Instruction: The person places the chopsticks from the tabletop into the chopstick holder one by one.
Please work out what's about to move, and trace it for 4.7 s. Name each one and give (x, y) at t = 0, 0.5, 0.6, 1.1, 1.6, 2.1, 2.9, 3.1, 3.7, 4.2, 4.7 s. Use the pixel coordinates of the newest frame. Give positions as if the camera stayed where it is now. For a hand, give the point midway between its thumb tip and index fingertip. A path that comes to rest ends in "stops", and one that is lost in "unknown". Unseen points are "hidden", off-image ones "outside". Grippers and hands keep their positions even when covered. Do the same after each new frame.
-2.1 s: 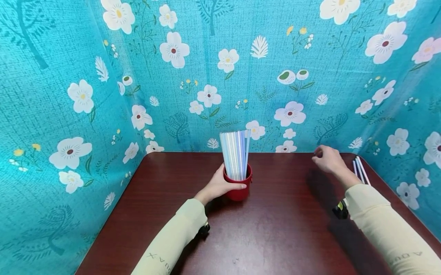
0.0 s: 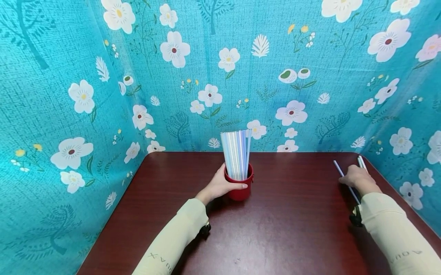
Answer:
lavender-blue chopstick: hidden (339, 181) (338, 182) (326, 181) (316, 186) (314, 193) (313, 186) (310, 184) (296, 155) (282, 135) (270, 137)

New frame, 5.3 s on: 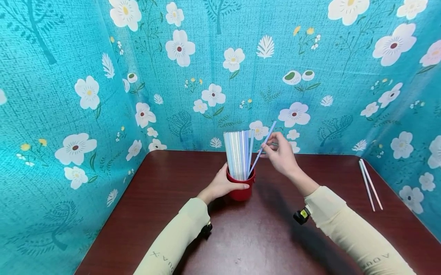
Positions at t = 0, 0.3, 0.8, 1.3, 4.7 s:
lavender-blue chopstick: (260, 151) (256, 158) (252, 162) stops
right hand: (268, 142) (262, 149) (258, 154) (271, 150) unknown

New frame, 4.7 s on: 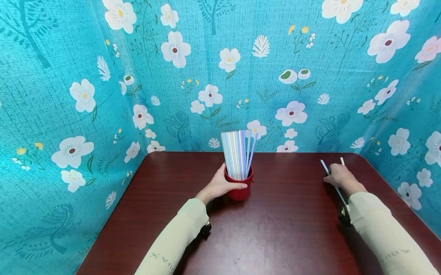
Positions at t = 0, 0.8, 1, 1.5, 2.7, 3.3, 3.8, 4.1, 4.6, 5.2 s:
pale blue chopstick: hidden (318, 183) (318, 185) (314, 183) (277, 135) (264, 145) (256, 152) (250, 159) stops

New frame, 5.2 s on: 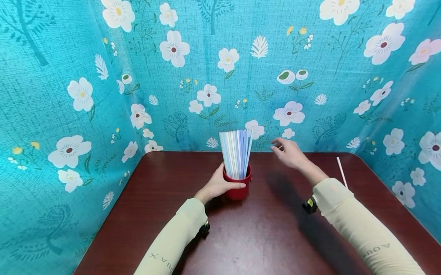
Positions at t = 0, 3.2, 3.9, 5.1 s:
pinkish-white chopstick: (345, 181) (322, 177) (305, 180) (284, 138)
right hand: (276, 145) (318, 172) (304, 176) (289, 128)

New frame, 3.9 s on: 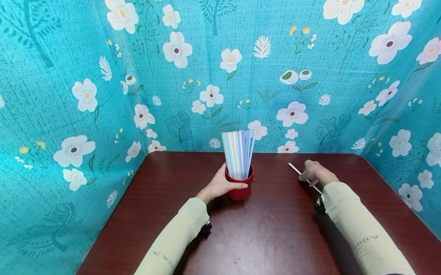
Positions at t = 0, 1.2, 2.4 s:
pinkish-white chopstick: (308, 181) (285, 139) (253, 156)
right hand: (307, 177) (292, 129) (257, 149)

